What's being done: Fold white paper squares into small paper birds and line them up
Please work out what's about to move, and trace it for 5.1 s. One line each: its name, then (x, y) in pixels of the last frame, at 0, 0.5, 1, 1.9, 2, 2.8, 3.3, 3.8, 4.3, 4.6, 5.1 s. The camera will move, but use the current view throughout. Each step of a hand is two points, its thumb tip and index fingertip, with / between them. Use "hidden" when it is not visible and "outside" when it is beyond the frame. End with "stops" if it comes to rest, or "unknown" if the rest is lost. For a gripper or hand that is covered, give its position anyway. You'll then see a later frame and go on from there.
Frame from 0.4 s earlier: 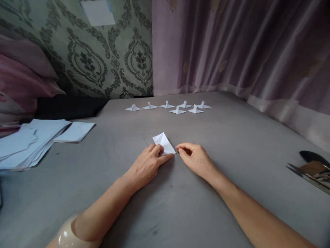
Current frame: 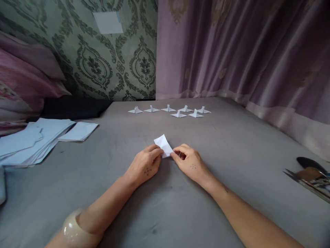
partly folded white paper bird: (164, 145) (164, 139) (173, 128) (167, 149) (167, 148) stops
left hand: (159, 154)/(166, 154) (155, 141)/(163, 139) (152, 143)/(144, 127) (168, 159)/(167, 161) (167, 158)/(167, 160) (165, 154)/(166, 148) (156, 154)/(163, 153) (163, 150)/(165, 138) (167, 158)/(172, 156) (167, 161)/(172, 161) (163, 162)/(174, 157)
right hand: (172, 153)/(172, 154) (176, 151)/(174, 154) (187, 145)/(182, 145) (182, 157)/(180, 163) (180, 158)/(179, 162) (178, 154)/(174, 156) (180, 162)/(172, 163) (181, 164)/(168, 159) (184, 166)/(171, 165) (188, 159)/(178, 160) (179, 157)/(175, 155)

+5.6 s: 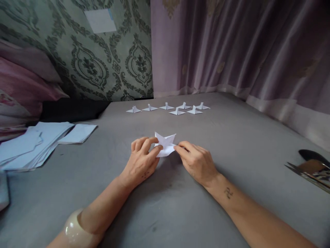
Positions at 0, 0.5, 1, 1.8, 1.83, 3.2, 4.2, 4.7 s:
partly folded white paper bird: (165, 144) (167, 148) (168, 147) (168, 147) (167, 148) (166, 140) (168, 141) (171, 140)
left hand: (155, 154)/(162, 150) (165, 159)/(164, 161) (165, 156)/(164, 156) (158, 142)/(159, 135) (158, 142)/(160, 136) (162, 144)/(160, 140) (165, 147)/(162, 142) (164, 146)/(162, 142)
right hand: (184, 150)/(175, 152) (178, 158)/(178, 162) (175, 154)/(177, 159) (171, 155)/(173, 159) (171, 155)/(173, 159) (174, 146)/(176, 140) (176, 147)/(173, 142) (182, 139)/(178, 139)

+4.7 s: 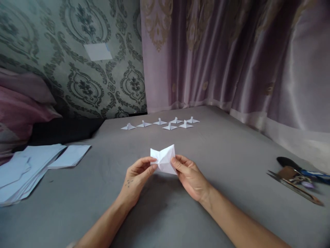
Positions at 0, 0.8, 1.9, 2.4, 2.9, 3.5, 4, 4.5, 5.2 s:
partly folded white paper bird: (164, 159) (163, 160) (158, 157) (161, 160) (161, 161) (160, 160) (159, 165) (159, 172) (162, 168)
left hand: (157, 166)/(156, 161) (158, 166)/(159, 161) (154, 167)/(156, 162) (155, 166)/(157, 165) (155, 166)/(157, 167) (156, 169)/(159, 168) (155, 169)/(158, 169) (157, 167)/(156, 168) (160, 168)/(157, 161)
right hand: (173, 159)/(169, 158) (169, 162)/(168, 156) (168, 164)/(162, 160) (167, 164)/(162, 163) (167, 163)/(163, 163) (164, 166)/(159, 166) (164, 168)/(160, 167) (165, 168)/(162, 167) (166, 165)/(168, 168)

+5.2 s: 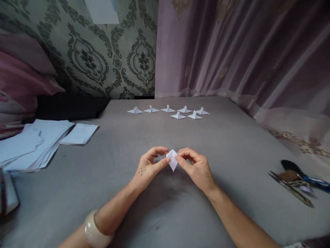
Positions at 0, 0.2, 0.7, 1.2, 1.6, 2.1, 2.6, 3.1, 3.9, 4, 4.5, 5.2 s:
partly folded white paper bird: (172, 159) (171, 159) (171, 160) (172, 155) (173, 155) (174, 155) (173, 156) (177, 165) (176, 167) (176, 167) (170, 158) (159, 164)
left hand: (170, 159)/(167, 151) (169, 158)/(165, 153) (169, 158)/(164, 161) (171, 158)/(166, 158) (171, 161)/(168, 155) (172, 162)/(172, 162) (170, 160)/(171, 161) (173, 166)/(175, 166) (174, 164)/(172, 165) (174, 163)/(172, 162) (172, 157)/(170, 160) (163, 152)/(162, 160)
right hand: (177, 157)/(178, 160) (176, 158)/(177, 159) (176, 158)/(178, 158) (177, 160)/(177, 146) (174, 160)/(172, 158) (177, 161)/(178, 161) (178, 161)/(177, 159) (179, 160)/(176, 163) (175, 161)/(174, 163) (176, 161)/(174, 163) (173, 158)/(171, 160) (161, 164)/(162, 164)

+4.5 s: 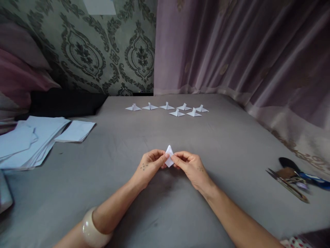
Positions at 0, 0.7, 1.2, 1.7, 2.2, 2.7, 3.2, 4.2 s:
partly folded white paper bird: (169, 156) (158, 162) (160, 154) (160, 149) stops
left hand: (171, 154)/(169, 158) (162, 150)/(161, 158) (160, 154)/(159, 157) (155, 151)/(156, 154) (153, 152)/(157, 149) (150, 150)/(157, 146) (155, 152)/(157, 149) (154, 149)/(157, 149)
right hand: (172, 156)/(170, 158) (160, 162)/(161, 162) (162, 156)/(163, 156) (168, 150)/(162, 152) (170, 150)/(161, 144) (167, 151)/(161, 148) (165, 154)/(161, 148) (164, 150)/(162, 149)

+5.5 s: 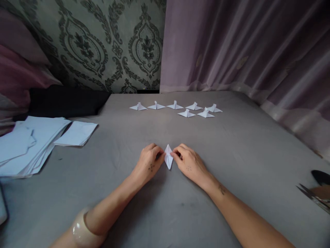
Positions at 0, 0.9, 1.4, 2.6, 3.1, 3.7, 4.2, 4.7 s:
left hand: (164, 153)/(163, 157) (163, 165)/(167, 161) (174, 169)/(166, 163) (167, 157)/(168, 157) (160, 167)/(169, 160) (162, 160)/(165, 160) (163, 156)/(165, 161) (164, 156)/(163, 159)
right hand: (172, 153)/(173, 156) (176, 161)/(168, 156) (183, 160)/(174, 156) (180, 156)/(175, 151) (174, 167)/(169, 159) (175, 161)/(170, 161) (174, 158)/(173, 161) (173, 158)/(174, 161)

